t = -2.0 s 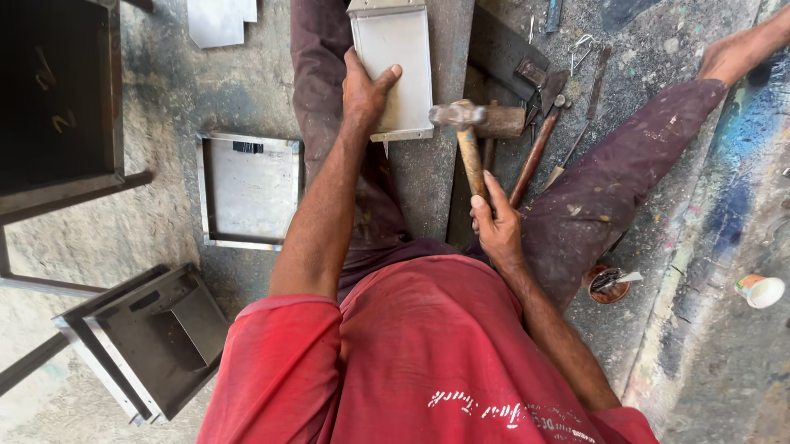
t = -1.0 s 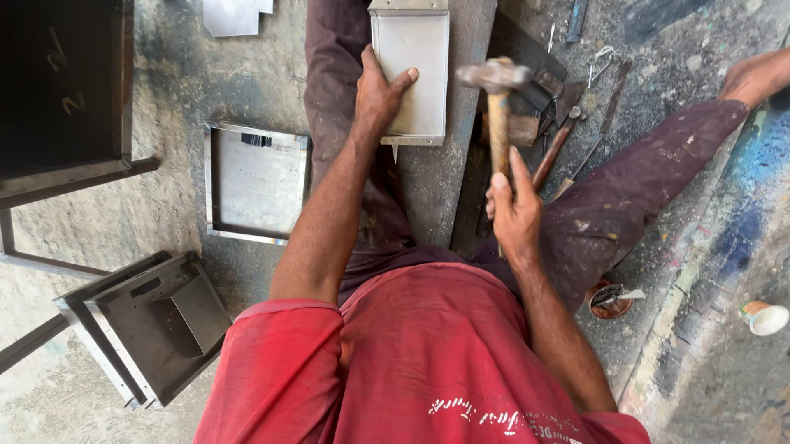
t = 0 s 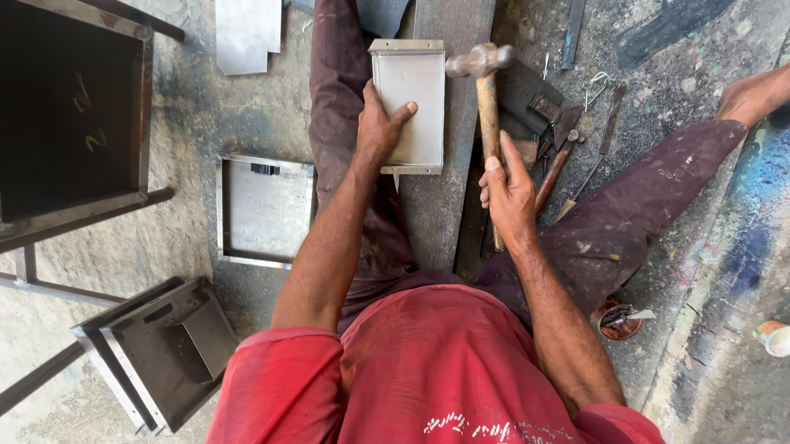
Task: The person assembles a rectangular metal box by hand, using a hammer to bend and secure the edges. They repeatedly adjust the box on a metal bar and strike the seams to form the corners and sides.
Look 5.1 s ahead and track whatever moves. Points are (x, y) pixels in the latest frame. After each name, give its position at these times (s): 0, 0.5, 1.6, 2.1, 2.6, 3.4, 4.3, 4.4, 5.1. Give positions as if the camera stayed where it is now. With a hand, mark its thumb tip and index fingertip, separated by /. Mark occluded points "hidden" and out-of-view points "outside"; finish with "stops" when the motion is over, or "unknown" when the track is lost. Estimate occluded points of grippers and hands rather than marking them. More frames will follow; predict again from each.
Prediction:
folded sheet-metal box: (409, 107) (410, 106) (409, 95) (465, 61) (468, 61) stops
ball-peen hammer with wooden handle: (490, 121) (501, 172) (481, 248) stops
wide flat steel chisel: (567, 123) (567, 123) (567, 123) hidden hidden (568, 114) (516, 88) stops
left hand: (416, 101)/(374, 72) (413, 104)/(375, 77) (397, 86)/(392, 42) (421, 72)/(460, 39) (434, 67)/(470, 35) stops
right hand: (490, 161)/(500, 132) (507, 211)/(510, 184) (537, 151)/(547, 136) (547, 126)/(541, 94) (546, 126)/(554, 104) (554, 125)/(571, 102) (520, 112)/(528, 95) (517, 105)/(524, 89) (514, 107)/(524, 94)

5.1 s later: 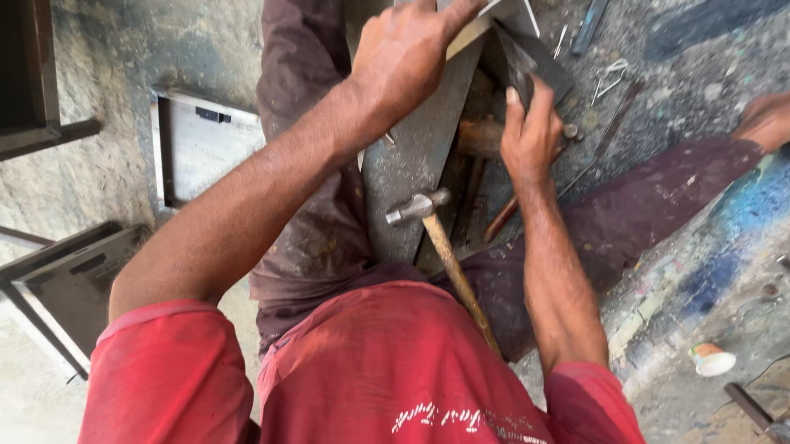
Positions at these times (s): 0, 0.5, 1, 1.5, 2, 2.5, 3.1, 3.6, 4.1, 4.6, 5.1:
folded sheet-metal box: (475, 27) (415, 42) (407, 50) (409, 54) (415, 62) (446, 69) (453, 69) (450, 66) (451, 63) (439, 71) (429, 64)
ball-peen hammer with wooden handle: (447, 257) (447, 257) (447, 257) (447, 255) (449, 254) (488, 179) (411, 153) (423, 136) (439, 126) (511, 222) (493, 234)
wide flat steel chisel: (520, 64) (570, 87) (564, 104) stops
left hand: (430, 33)/outside (409, 29)/outside (401, 43)/(373, 23) (403, 39)/(376, 20) (397, 54)/(384, 33) (437, 43)/(426, 29) (438, 42)/(427, 32) (438, 43)/(428, 37) (438, 44)/(427, 41) (433, 40)/(419, 26) (427, 39)/(411, 25)
right hand: (516, 91)/(530, 75) (552, 108)/(548, 108) (537, 166)/(549, 149) (461, 279)/(450, 275) (465, 286)/(462, 269) (528, 239)/(540, 195) (480, 203)/(478, 151) (483, 200)/(479, 153) (503, 195)/(504, 147) (538, 249)/(551, 231) (521, 240)/(523, 224)

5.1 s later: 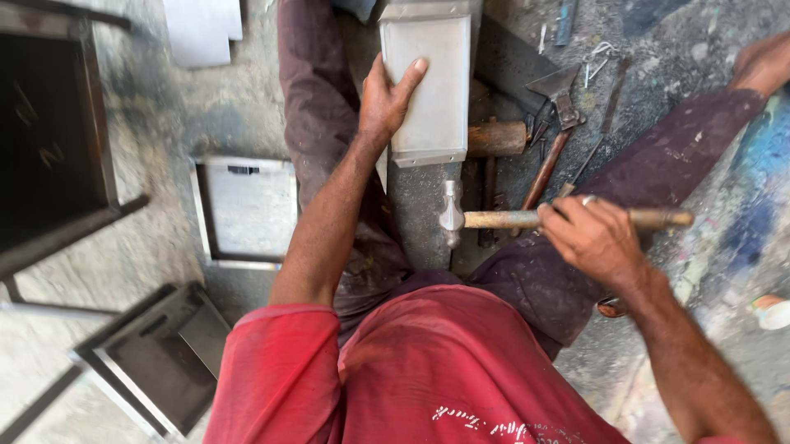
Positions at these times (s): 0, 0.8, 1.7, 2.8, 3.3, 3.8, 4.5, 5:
folded sheet-metal box: (427, 84) (424, 79) (408, 62) (396, 62) (385, 65) (390, 66) (393, 100) (391, 97)
ball-peen hammer with wooden handle: (518, 220) (597, 166) (533, 98) (531, 148) (555, 149) (557, 177) (526, 177) (508, 177)
left hand: (421, 63)/(404, 54) (427, 57)/(386, 47) (399, 38)/(386, 9) (405, 40)/(393, 14) (398, 44)/(382, 14) (392, 97)/(386, 88) (403, 94)/(392, 93) (404, 91)/(392, 88)
right hand: (546, 224)/(545, 209) (573, 214)/(586, 192) (543, 141)/(559, 98) (530, 177)/(542, 141) (549, 201)/(567, 155) (552, 222)/(573, 181) (518, 211)/(544, 181) (505, 203)/(526, 178)

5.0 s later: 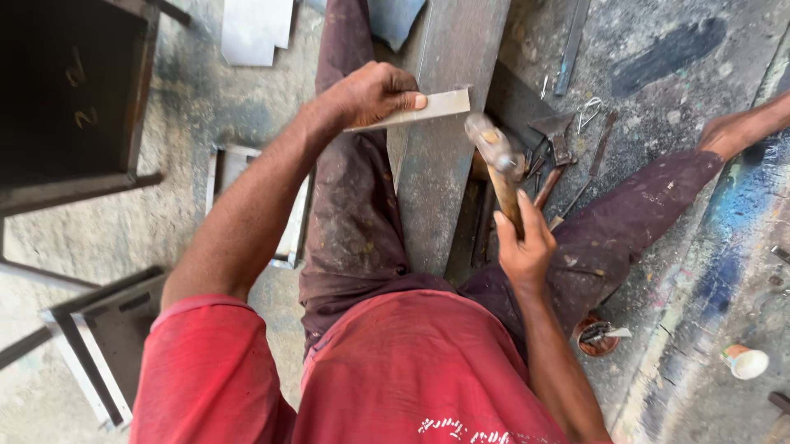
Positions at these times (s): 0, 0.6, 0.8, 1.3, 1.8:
ball-peen hammer with wooden handle: (506, 191) (533, 202) (530, 167) (492, 92) (543, 175)
left hand: (426, 103)/(414, 103) (421, 83)/(402, 69) (418, 94)/(404, 71) (422, 93)/(409, 70) (425, 96)/(410, 78)
right hand: (501, 214)/(522, 193) (525, 236)/(542, 210) (526, 205)/(545, 177) (503, 132)/(514, 98) (541, 196)/(549, 177)

